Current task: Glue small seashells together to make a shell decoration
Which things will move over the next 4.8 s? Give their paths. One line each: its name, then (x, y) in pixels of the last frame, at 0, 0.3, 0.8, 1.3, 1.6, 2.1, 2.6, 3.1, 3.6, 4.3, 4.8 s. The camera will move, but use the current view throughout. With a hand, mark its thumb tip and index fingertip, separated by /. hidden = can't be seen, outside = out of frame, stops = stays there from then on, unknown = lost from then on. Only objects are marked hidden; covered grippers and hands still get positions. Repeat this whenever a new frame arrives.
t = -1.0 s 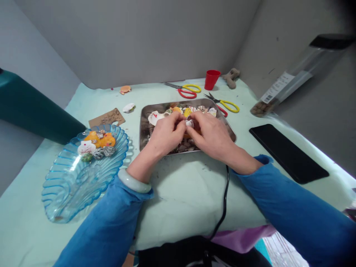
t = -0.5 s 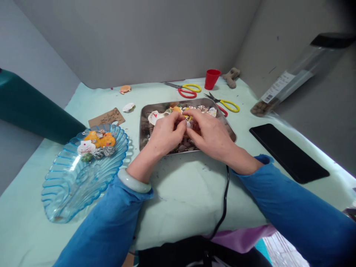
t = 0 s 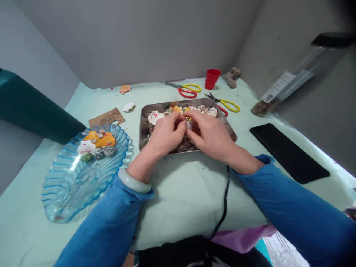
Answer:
right hand: (190, 129)/(183, 118) (190, 130)/(183, 118) (190, 130)/(183, 119) (191, 130)/(184, 120) (191, 131)/(184, 122) (191, 131)/(186, 125) (189, 131)/(185, 117) (192, 124)/(190, 119) (193, 123)/(188, 120) (191, 123)/(191, 124) (190, 126)/(192, 128)

